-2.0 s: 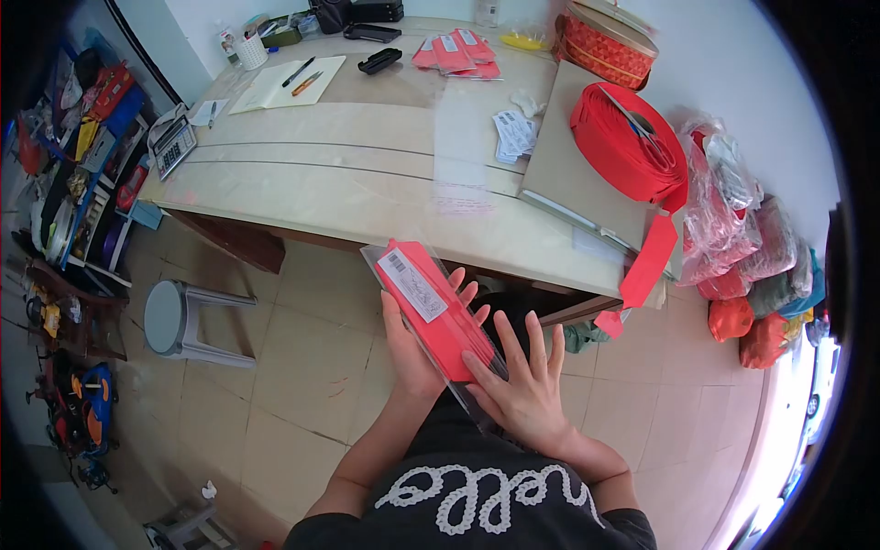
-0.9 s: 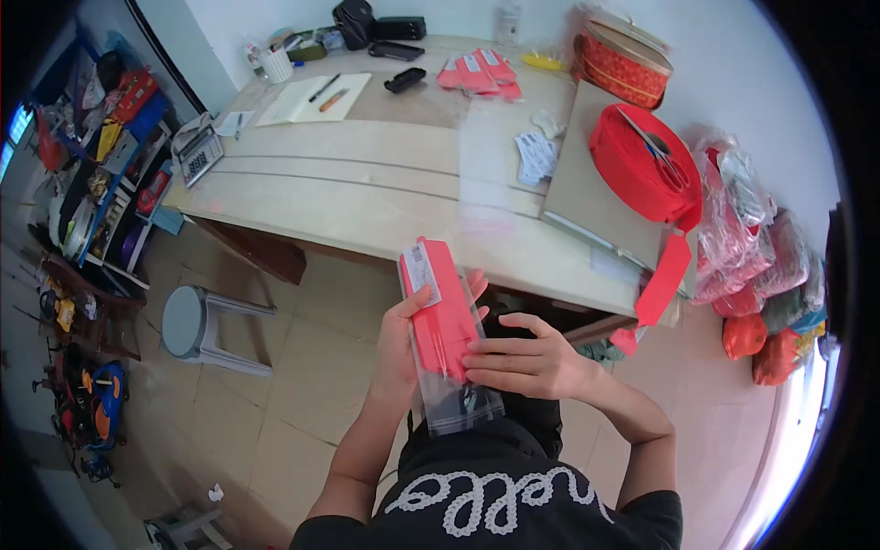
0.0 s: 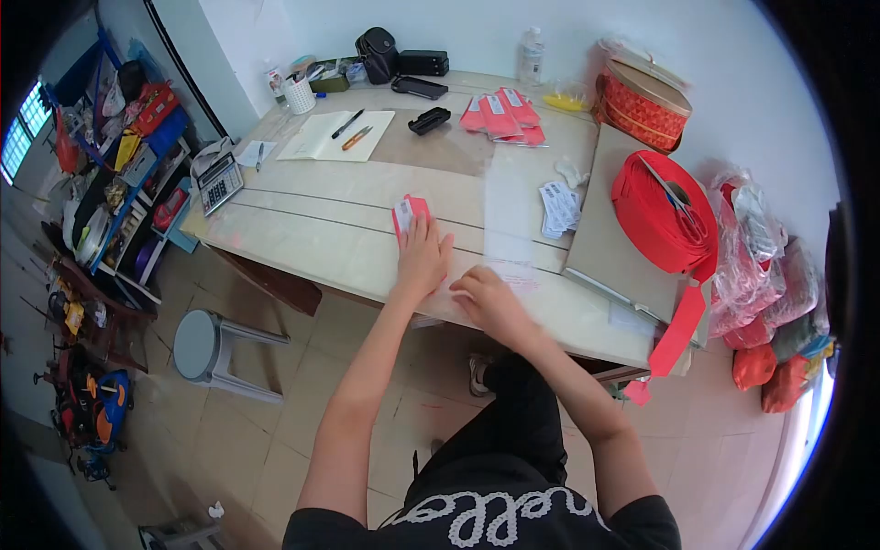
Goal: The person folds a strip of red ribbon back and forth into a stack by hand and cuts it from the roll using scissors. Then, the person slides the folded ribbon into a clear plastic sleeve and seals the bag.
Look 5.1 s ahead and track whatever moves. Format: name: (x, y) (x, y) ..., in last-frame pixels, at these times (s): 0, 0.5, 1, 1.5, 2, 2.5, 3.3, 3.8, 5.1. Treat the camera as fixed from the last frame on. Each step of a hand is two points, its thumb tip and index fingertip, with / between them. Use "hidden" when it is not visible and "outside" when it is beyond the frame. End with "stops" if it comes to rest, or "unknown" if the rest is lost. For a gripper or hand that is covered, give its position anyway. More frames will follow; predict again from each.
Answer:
left hand: (447, 238)/(428, 213) (449, 244)/(430, 219) (449, 238)/(425, 214) (405, 413)/(437, 371) outside outside outside outside (515, 527)/(561, 504)
right hand: (462, 300)/(458, 289) (458, 314)/(460, 308) (444, 435)/(440, 427) (472, 398)/(469, 379) (503, 415)/(500, 401) (628, 491)/(652, 441) (708, 463)/(737, 417) (704, 463)/(735, 422) (745, 383)/(770, 344)

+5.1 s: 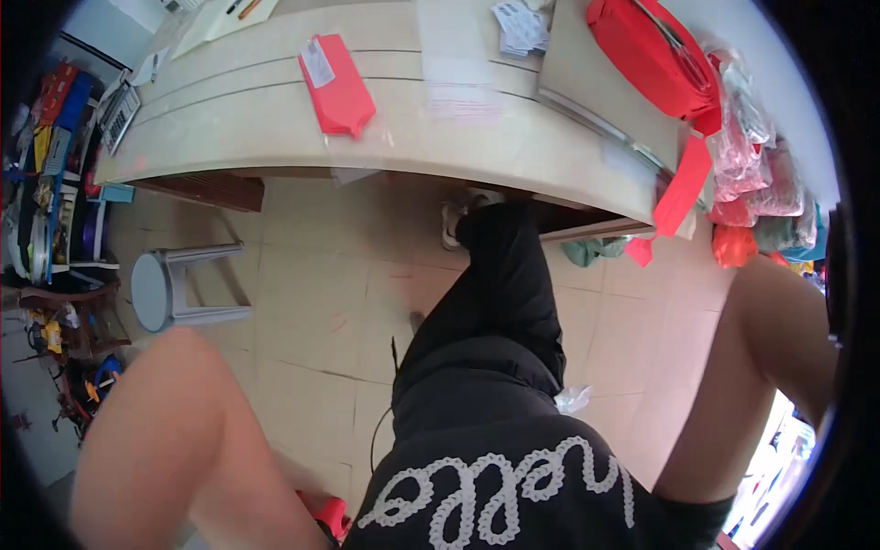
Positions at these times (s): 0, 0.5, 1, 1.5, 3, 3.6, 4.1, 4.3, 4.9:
clear sleeve with folded red ribbon: (337, 87) (337, 87) (336, 82) (316, 78) (336, 107) (334, 107) (335, 109) (330, 110) (308, 123)
left hand: (522, 513)/(602, 491) (377, 273)/(392, 201) (328, 162)/(334, 139) outside (328, 159)/(300, 156) (333, 162)/(305, 163) (330, 161)/(307, 167) (326, 158)/(310, 168) (298, 149)/(315, 159)

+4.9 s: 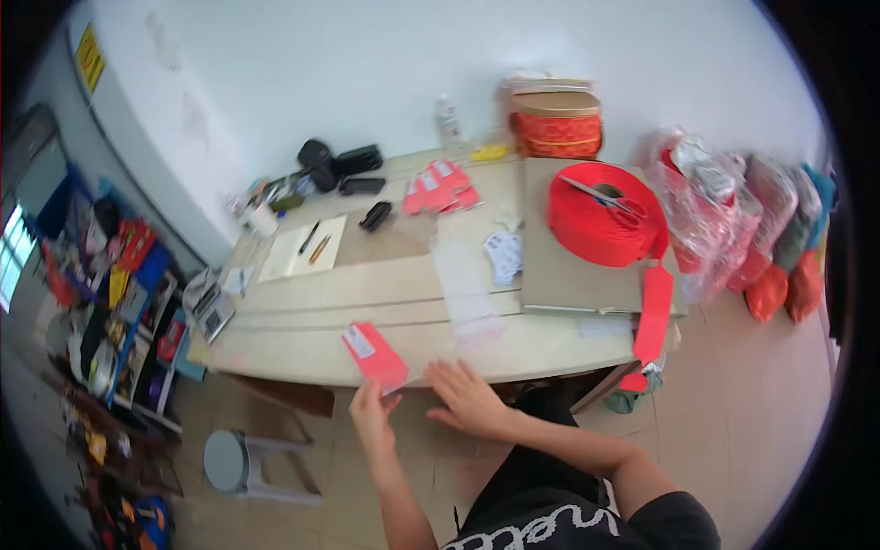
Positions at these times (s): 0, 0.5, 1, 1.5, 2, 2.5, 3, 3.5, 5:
clear sleeve with folded red ribbon: (375, 356) (417, 183) (421, 193) stops
left hand: (373, 376)/(384, 382) (410, 182)/(411, 197) (597, 380)/(602, 382) (627, 399)/(624, 389) (654, 411)/(666, 404) (654, 415)/(666, 405) (666, 401)/(676, 393) unknown
right hand: (433, 416)/(431, 376) (595, 431)/(592, 424) (643, 382)/(638, 378) (640, 467)/(641, 465) (634, 476)/(628, 474) (648, 460)/(644, 458) (646, 464)/(645, 460) (646, 454)/(650, 447) (641, 447)/(637, 448)

